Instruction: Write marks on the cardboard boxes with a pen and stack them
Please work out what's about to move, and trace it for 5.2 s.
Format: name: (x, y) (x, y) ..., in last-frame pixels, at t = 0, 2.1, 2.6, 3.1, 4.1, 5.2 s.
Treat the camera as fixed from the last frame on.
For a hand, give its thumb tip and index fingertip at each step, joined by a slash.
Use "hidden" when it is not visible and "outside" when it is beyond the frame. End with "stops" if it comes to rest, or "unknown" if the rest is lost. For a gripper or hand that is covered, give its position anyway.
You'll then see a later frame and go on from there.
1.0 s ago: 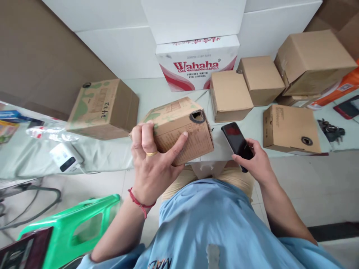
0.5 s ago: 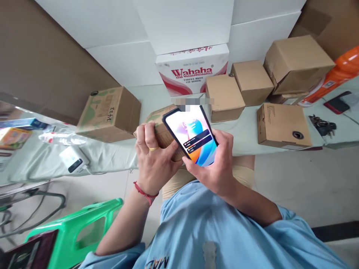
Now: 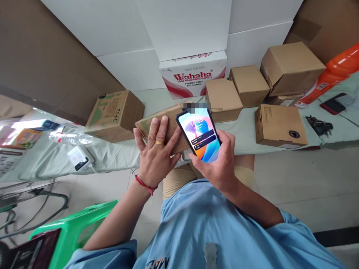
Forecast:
cardboard box with green print: (165, 123) hidden (121, 139) (125, 145) (115, 146) (115, 146)
black smartphone: (199, 134) (239, 133) (236, 134) (236, 134) (232, 137) (232, 137)
plain cardboard box: (223, 99) (223, 99) (223, 99) (223, 99) (222, 98) (168, 130)
right hand: (191, 152)/(213, 131) (231, 143)/(245, 133) (231, 145)/(243, 133) (231, 145)/(243, 133) (231, 109)/(233, 107) (209, 145)/(205, 145)

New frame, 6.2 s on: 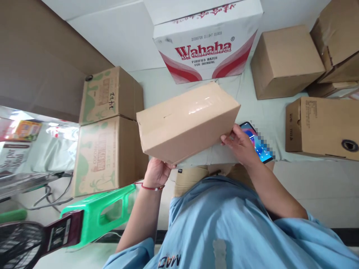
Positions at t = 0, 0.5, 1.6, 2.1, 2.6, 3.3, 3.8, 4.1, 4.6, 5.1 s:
pen: (217, 141) (217, 141) (217, 141) (217, 141) (217, 141) (217, 141) (217, 141) (217, 142) (231, 146) (243, 143)
plain cardboard box: (188, 123) (192, 128) (178, 126) (168, 134) (186, 131) (195, 130) (179, 147) (176, 152) (176, 146) (179, 141)
left hand: (169, 149)/(169, 147) (161, 150)/(157, 149) (135, 149)/(159, 140) (110, 162)/(129, 153) (164, 157)/(161, 150) (161, 171)/(143, 150) (157, 158)/(150, 151) (195, 178)/(191, 158) (192, 167)/(187, 139) (204, 157)/(206, 138)
right hand: (220, 136)/(219, 125) (227, 132)/(226, 129) (207, 166)/(195, 146) (213, 158)/(206, 133) (219, 150)/(218, 132) (236, 146)/(231, 125) (222, 148)/(214, 139) (220, 144)/(217, 141) (237, 152)/(240, 152) (232, 141)/(233, 141)

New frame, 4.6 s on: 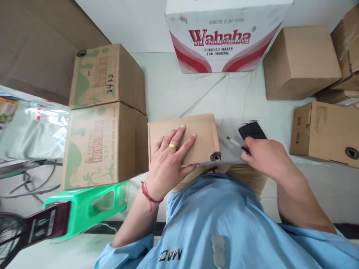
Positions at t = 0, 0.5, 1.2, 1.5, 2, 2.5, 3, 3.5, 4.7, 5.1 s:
pen: (238, 145) (260, 144) (251, 152) (250, 153) (251, 153) (252, 155) (250, 154) (256, 155) stops
left hand: (198, 164)/(196, 135) (212, 155)/(216, 135) stops
right hand: (244, 151)/(246, 152) (248, 141)/(247, 141) (228, 149)/(227, 150) (228, 150)/(227, 151) (229, 149)/(229, 152) (229, 150)/(229, 154) (229, 149)/(228, 150) (234, 148)/(234, 151) (232, 151)/(231, 155) (233, 151)/(232, 154)

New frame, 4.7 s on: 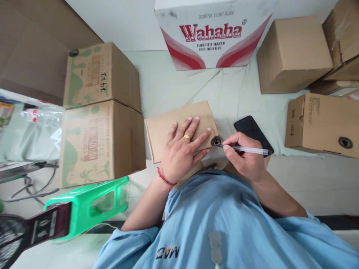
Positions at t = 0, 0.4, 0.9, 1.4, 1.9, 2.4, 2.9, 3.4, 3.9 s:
black smartphone: (253, 134) (253, 134) (253, 134) (251, 134) (250, 136) (231, 110) (220, 108) (259, 125) (260, 127)
pen: (245, 149) (246, 147) (244, 138) (227, 134) stops
plain cardboard box: (181, 132) (181, 131) (186, 130) (186, 127) (189, 124) (186, 120) (182, 120) (191, 124) (190, 119)
left hand: (209, 149)/(210, 130) (209, 149)/(210, 130) (176, 159)/(169, 116) (178, 143)/(162, 125) (208, 142)/(208, 127) (208, 141)/(210, 126) (207, 141)/(209, 126) (199, 145)/(180, 116) (198, 141)/(184, 109)
right hand: (225, 145)/(224, 148) (226, 144)/(226, 147) (231, 141)/(243, 151) (249, 143)/(260, 130) (242, 148)/(260, 136) (219, 133)/(240, 113) (209, 130)/(231, 110) (248, 137)/(267, 126) (250, 138)/(268, 127)

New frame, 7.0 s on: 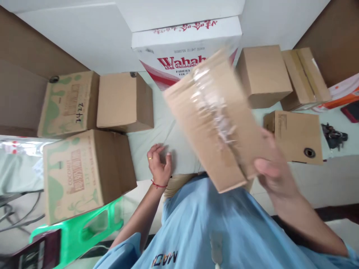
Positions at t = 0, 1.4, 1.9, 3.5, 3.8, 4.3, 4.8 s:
worn taped cardboard box: (219, 120) (189, 143) (185, 151) (195, 139) (202, 132) (190, 139) (184, 135)
left hand: (169, 152)/(165, 148) (165, 167)/(158, 149) (183, 200)/(139, 146) unknown
right hand: (240, 156)/(238, 132) (207, 159)/(206, 141) (207, 157)/(204, 143) (228, 154)/(220, 130) (229, 153)/(230, 131) (219, 161)/(218, 133) (212, 155)/(210, 130)

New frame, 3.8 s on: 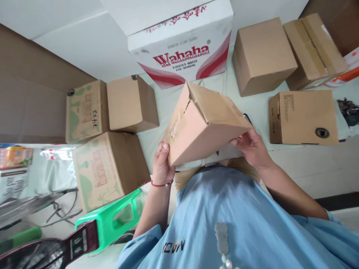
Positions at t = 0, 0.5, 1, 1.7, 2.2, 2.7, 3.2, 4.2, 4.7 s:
pen: hidden hidden (217, 146) (215, 140) (240, 139) (264, 134) (271, 133) (253, 160) (243, 161)
worn taped cardboard box: (205, 123) (194, 132) (188, 128) (176, 129) (168, 131) (187, 137) (165, 151) (185, 149) (185, 149)
left hand: (166, 144)/(170, 144) (149, 142)/(161, 139) (169, 142)/(164, 138) (147, 145)/(156, 138) (158, 153)/(120, 141) (194, 171)/(143, 144) (181, 175)/(150, 136) (201, 170)/(190, 134) (197, 167)/(188, 135)
right hand: (231, 140)/(232, 119) (222, 149)/(220, 122) (216, 144)/(212, 121) (215, 145)/(218, 142) (228, 142)/(234, 143) (245, 132)/(248, 129) (251, 130)/(255, 131) (216, 163)/(215, 164) (208, 159)/(208, 164)

